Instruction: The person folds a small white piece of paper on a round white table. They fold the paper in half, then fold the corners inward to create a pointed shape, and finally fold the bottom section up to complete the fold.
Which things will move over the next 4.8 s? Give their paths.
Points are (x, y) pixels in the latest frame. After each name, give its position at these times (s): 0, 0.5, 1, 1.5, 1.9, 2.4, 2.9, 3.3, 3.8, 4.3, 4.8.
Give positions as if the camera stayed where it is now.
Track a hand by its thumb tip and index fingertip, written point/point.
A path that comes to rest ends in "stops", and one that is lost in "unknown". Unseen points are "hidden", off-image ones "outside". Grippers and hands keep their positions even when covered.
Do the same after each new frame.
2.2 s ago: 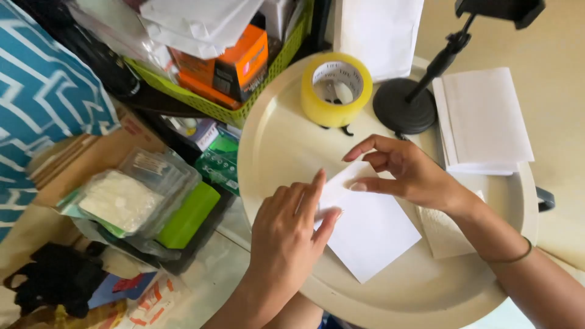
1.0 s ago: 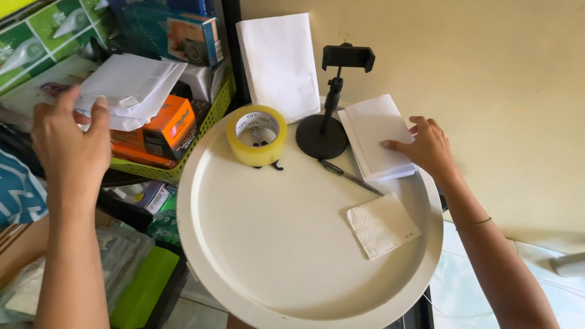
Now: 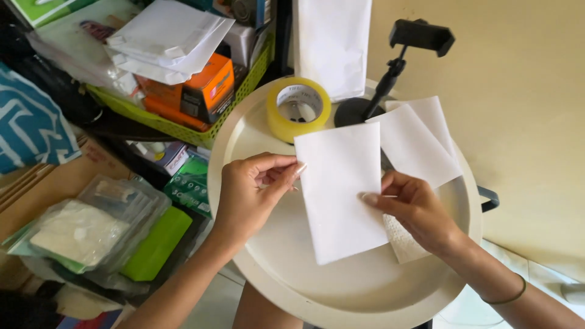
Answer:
white paper with folded flap: (341, 192) (323, 220) (328, 231) (332, 237) (331, 240) (328, 241) (331, 239) (329, 240) (327, 242) (318, 227) (335, 210)
left hand: (300, 171)/(302, 162) (288, 189)/(285, 175) (290, 192)/(290, 189) (295, 194)/(297, 193) (294, 191)/(295, 196) (295, 190)/(297, 207) (321, 248)/(301, 207) (329, 259)/(295, 211) (327, 260)/(294, 215) (308, 195)/(300, 183) (331, 184)/(334, 180)
right hand: (367, 199)/(373, 194) (347, 185)/(350, 181) (344, 192)/(347, 185) (325, 194)/(327, 182) (331, 191)/(332, 186) (323, 197)/(319, 197) (323, 199)/(309, 196) (317, 201)/(305, 199) (309, 211)/(308, 198) (326, 191)/(331, 186) (352, 180)/(345, 170)

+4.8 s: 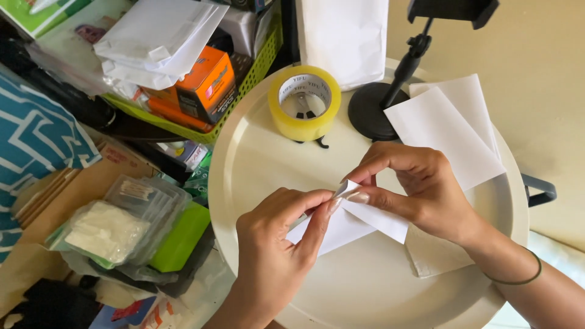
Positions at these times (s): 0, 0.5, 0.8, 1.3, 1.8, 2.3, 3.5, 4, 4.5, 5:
white paper with folded flap: (340, 224) (365, 232) (366, 229) (378, 235) (378, 239) (363, 219) (328, 210) (325, 211) (335, 227) (334, 235)
left hand: (328, 202)/(333, 196) (349, 208)/(350, 191) (349, 207)/(352, 191) (361, 213)/(367, 210) (361, 207)/(366, 207) (358, 194)/(357, 188) (321, 161)/(323, 157) (308, 170)/(313, 156) (290, 180)/(292, 167) (308, 200)/(315, 187)
right hand: (358, 193)/(349, 181) (369, 189)/(366, 186) (370, 190)/(366, 184) (380, 195)/(378, 195) (379, 190)/(380, 194) (373, 192)/(383, 194) (388, 186)/(357, 167) (383, 196)/(379, 201) (416, 200)/(370, 182) (375, 233)/(344, 188)

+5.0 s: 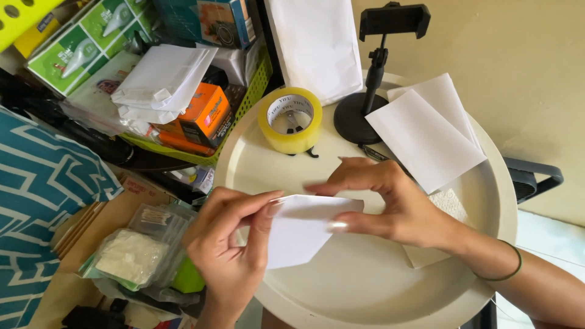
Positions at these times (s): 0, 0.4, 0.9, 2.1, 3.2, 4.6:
white paper with folded flap: (297, 228) (292, 238) (294, 222) (322, 240) (329, 236) (284, 201)
left hand: (271, 201)/(276, 190) (264, 208)/(269, 201) (270, 190)/(269, 182) (304, 194)/(310, 194) (317, 195)/(323, 200) (275, 163)/(276, 174)
right hand: (330, 223)/(306, 189) (343, 205)/(336, 209) (345, 185)/(337, 190) (326, 202)/(326, 202) (329, 187)/(334, 192) (330, 198)/(327, 196)

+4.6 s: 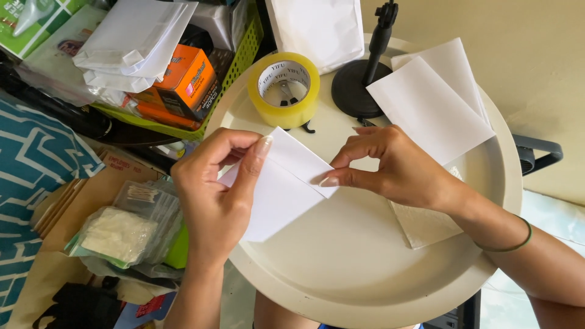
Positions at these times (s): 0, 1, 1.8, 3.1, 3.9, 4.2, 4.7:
white paper with folded flap: (276, 185) (266, 172) (299, 204) (290, 184) stops
left hand: (264, 142)/(265, 154) (235, 132)/(237, 144) (288, 178)/(286, 151) (317, 246)/(321, 218) (321, 242)/(321, 214) (308, 233)/(323, 212) (320, 231)/(325, 209)
right hand: (328, 180)/(324, 178) (329, 155)/(363, 166) (324, 154)/(312, 136) (343, 211)/(332, 214) (336, 205)/(336, 207) (333, 207)/(341, 210) (337, 211)/(348, 210)

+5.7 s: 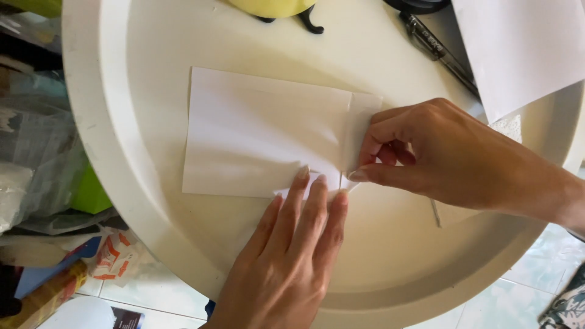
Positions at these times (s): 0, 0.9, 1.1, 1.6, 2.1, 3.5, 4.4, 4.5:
white paper with folded flap: (279, 135) (280, 141) (277, 141) (295, 136) (309, 142) (353, 163) (339, 198) (339, 198)
left hand: (319, 243)/(341, 193) (324, 239)/(347, 197) (322, 249)/(345, 199) (293, 262)/(338, 213) (315, 235)/(311, 232) (303, 257)/(311, 254) (255, 240)/(255, 248) (260, 239)/(256, 248)
right hand: (357, 175)/(373, 182) (395, 218)/(361, 178) (412, 207)/(376, 170) (403, 239)/(366, 213) (436, 198)/(412, 160) (361, 241)/(339, 229) (343, 242)/(294, 244) (339, 243)/(292, 244)

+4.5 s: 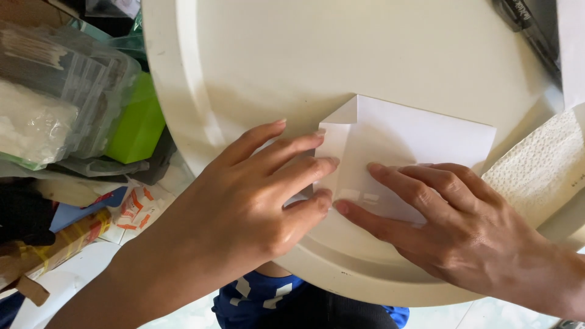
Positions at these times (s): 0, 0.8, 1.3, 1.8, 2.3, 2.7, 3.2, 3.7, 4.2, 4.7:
white paper with folded flap: (404, 159) (397, 160) (393, 156) (388, 154) (392, 158) (398, 170) (413, 194) (449, 211) (498, 160) outside
left hand: (315, 192)/(312, 199) (310, 175)/(318, 185) (302, 186)/(314, 211) (280, 189)/(306, 209) (327, 191)/(330, 176) (327, 189)/(340, 199) (389, 213)/(360, 62) (427, 174)/(429, 79) outside unknown
right hand: (392, 207)/(343, 202) (374, 203)/(337, 201) (389, 191)/(332, 202) (354, 195)/(333, 205) (364, 202)/(331, 203) (386, 183)/(377, 160) (464, 128)/(484, 76) (524, 53)/(483, 62) outside unknown

